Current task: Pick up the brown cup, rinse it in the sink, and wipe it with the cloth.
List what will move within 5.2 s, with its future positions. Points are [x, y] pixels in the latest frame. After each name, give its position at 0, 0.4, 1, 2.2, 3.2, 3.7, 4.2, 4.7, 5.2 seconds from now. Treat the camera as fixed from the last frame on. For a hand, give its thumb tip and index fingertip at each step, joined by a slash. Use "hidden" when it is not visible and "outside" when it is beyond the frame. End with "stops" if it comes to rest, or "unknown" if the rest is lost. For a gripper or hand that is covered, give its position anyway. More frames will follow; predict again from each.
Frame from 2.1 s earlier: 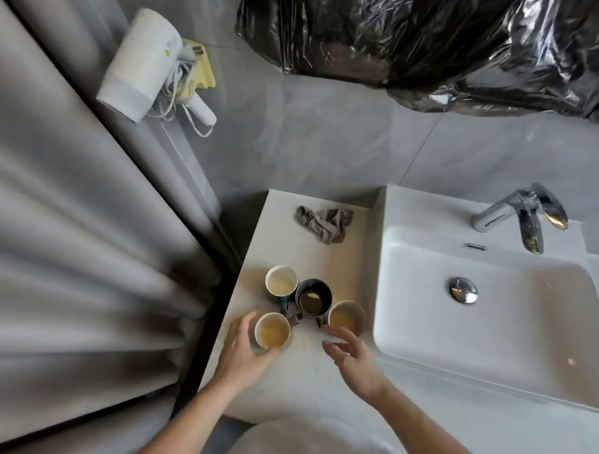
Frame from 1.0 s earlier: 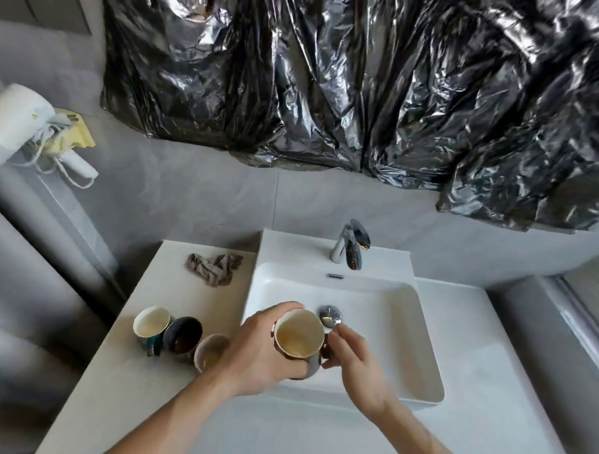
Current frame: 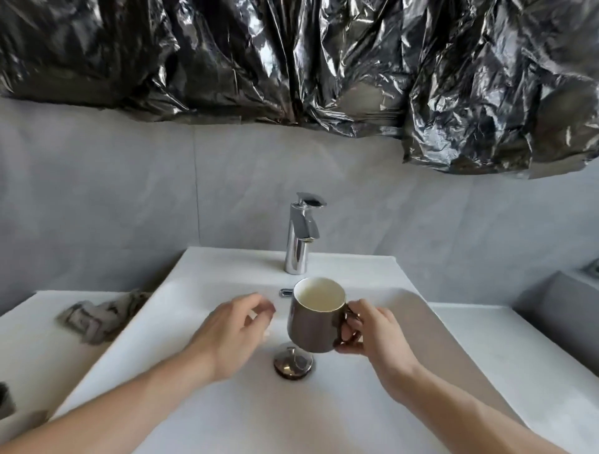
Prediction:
brown mug with white interior: [316, 315] [328, 327] [311, 280] [305, 298] [302, 303] [310, 301] [315, 304] [317, 318] [312, 330]
left hand: [273, 310]/[276, 312] [261, 324]/[271, 314] [306, 203]/[307, 183] [321, 190]/[312, 197] [285, 294]/[302, 280] [291, 298]/[304, 277] [296, 309]/[306, 300] [291, 312]/[297, 327] [276, 325]/[280, 343]
right hand: [349, 309]/[351, 332] [358, 308]/[362, 335] [345, 270]/[337, 283] [336, 290]/[334, 302] [335, 296]/[335, 315] [339, 293]/[344, 315] [345, 291]/[356, 314] [345, 297]/[359, 315] [336, 305]/[353, 318]

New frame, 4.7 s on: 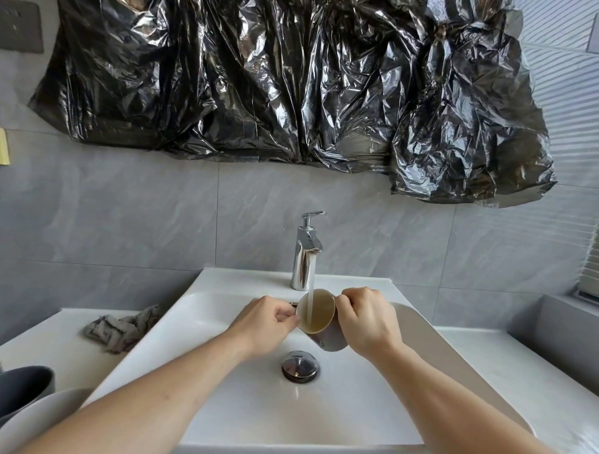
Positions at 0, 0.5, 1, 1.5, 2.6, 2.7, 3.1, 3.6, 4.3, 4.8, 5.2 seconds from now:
brown mug with white interior: [322, 319] [317, 329] [307, 332] [298, 325] [319, 331] [323, 330] [326, 334] [320, 327] [312, 311] stops
left hand: [299, 315]/[304, 328] [286, 325]/[289, 342] [276, 319]/[268, 333] [313, 311]/[295, 300] [333, 337]/[321, 308] [329, 333]/[318, 307] [310, 313]/[308, 320] [306, 297]/[306, 314] [300, 289]/[309, 300] [298, 286]/[298, 308] [302, 289]/[307, 302]
right hand: [345, 300]/[359, 316] [338, 306]/[353, 318] [332, 313]/[342, 326] [331, 316]/[336, 324] [348, 312]/[348, 320] [350, 308]/[350, 318] [346, 303]/[353, 316] [332, 295]/[328, 307] [317, 291]/[314, 309] [319, 294]/[310, 311] [319, 306]/[314, 298]

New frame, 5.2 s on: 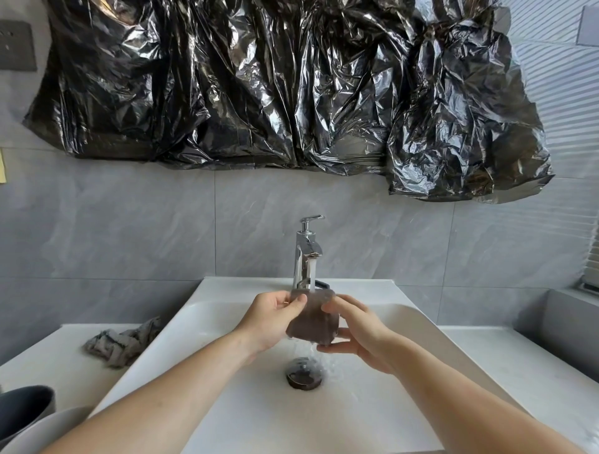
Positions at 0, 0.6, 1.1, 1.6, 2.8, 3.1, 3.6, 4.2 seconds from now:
brown mug with white interior: [313, 315] [313, 314] [317, 313] [312, 313] [315, 304] [312, 305] [311, 298] [308, 303]
left hand: [303, 295]/[309, 307] [305, 299]/[314, 304] [301, 300]/[310, 308] [295, 296]/[299, 312] [301, 306]/[308, 302] [296, 294]/[300, 309] [294, 297]/[302, 299] [283, 287]/[304, 296]
right hand: [321, 311]/[315, 303] [321, 302]/[315, 295] [328, 290]/[312, 305] [324, 286]/[312, 317] [313, 308]/[314, 294] [314, 332]/[320, 279] [309, 330]/[317, 289] [308, 324]/[312, 284]

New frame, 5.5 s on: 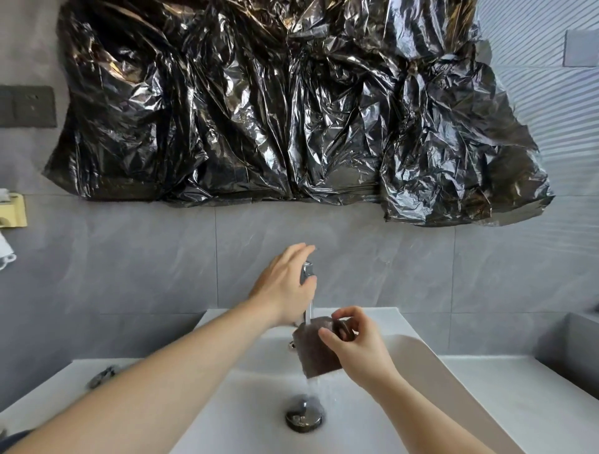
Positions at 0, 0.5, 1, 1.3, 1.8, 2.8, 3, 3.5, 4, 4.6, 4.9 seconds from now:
brown mug with white interior: [318, 346] [321, 354] [302, 373] [302, 370] [297, 379] [381, 353] [368, 368] [280, 422] [240, 436] [256, 431] [256, 420]
gray cloth: [103, 376] [103, 376] [103, 376] [103, 376] [144, 374] outside outside stops
left hand: [311, 274]/[312, 244] [312, 292]/[317, 257] [152, 345]/[170, 336] [104, 375]/[122, 384] [126, 385]/[123, 390] [354, 435]/[343, 404] [335, 350]/[333, 310] [208, 383]/[223, 367] [181, 396]/[203, 377] [226, 390]/[234, 386] [236, 376]/[224, 410]
right hand: [322, 329]/[331, 319] [320, 332]/[328, 330] [313, 348]/[313, 348] [313, 355]/[296, 345] [306, 356]/[289, 356] [401, 308]/[389, 311] [360, 326]/[357, 316] [258, 375]/[255, 372] [209, 404]/[219, 380] [239, 421]/[273, 358] [290, 442]/[307, 390]

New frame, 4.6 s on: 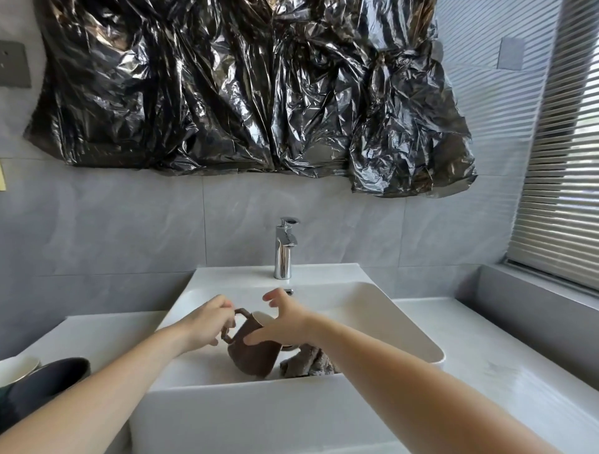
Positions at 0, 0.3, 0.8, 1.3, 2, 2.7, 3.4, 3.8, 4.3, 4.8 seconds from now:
brown mug with white interior: [255, 346] [254, 339] [263, 288] [258, 283] [260, 280] [252, 278] [250, 272] [246, 276] [251, 275] [256, 272]
gray cloth: [309, 362] [309, 362] [298, 311] [276, 318] [277, 316] [265, 297] [272, 295] [264, 299] [271, 300] [275, 300]
left hand: [231, 319]/[235, 318] [236, 311]/[230, 333] [244, 269]/[247, 287] [244, 267]/[247, 289] [244, 266]/[244, 291] [233, 261]/[243, 282] [233, 253]/[242, 273] [249, 257]/[239, 271] [247, 258]/[244, 269] [251, 254]/[252, 265]
right hand: [243, 339]/[264, 298] [283, 347]/[292, 317] [307, 277]/[307, 282] [278, 276]/[273, 273] [289, 269]/[287, 262] [265, 282]/[254, 263] [268, 275]/[268, 258] [266, 272]/[263, 258] [274, 267]/[268, 256] [278, 267]/[275, 252]

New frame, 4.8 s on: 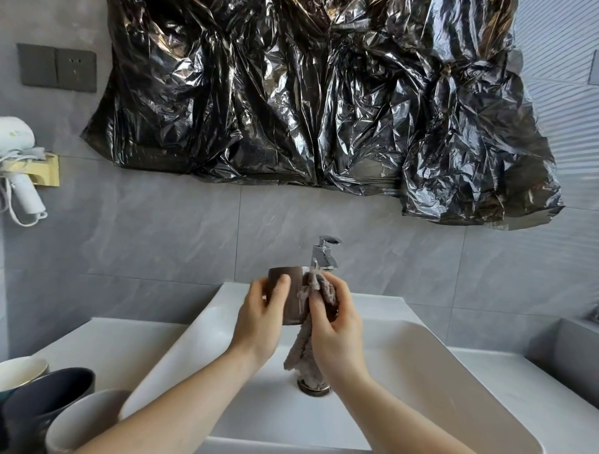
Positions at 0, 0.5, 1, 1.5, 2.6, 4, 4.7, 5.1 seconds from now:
brown mug with white interior: [289, 296] [286, 294] [295, 297] [272, 298] [276, 296] [283, 303] [295, 303] [277, 292]
gray cloth: [308, 332] [305, 334] [312, 346] [284, 328] [298, 319] [318, 335] [325, 335] [302, 321]
left hand: [285, 274]/[285, 286] [284, 275]/[286, 279] [289, 277]/[294, 279] [282, 276]/[288, 285] [282, 273]/[278, 275] [294, 287]/[287, 275] [310, 305]/[299, 280] [293, 281]/[285, 285]
right hand: [315, 292]/[313, 274] [322, 296]/[316, 269] [330, 293]/[315, 278] [290, 299]/[286, 269] [304, 296]/[305, 276] [327, 286]/[320, 272] [337, 291]/[332, 271] [306, 300]/[308, 263]

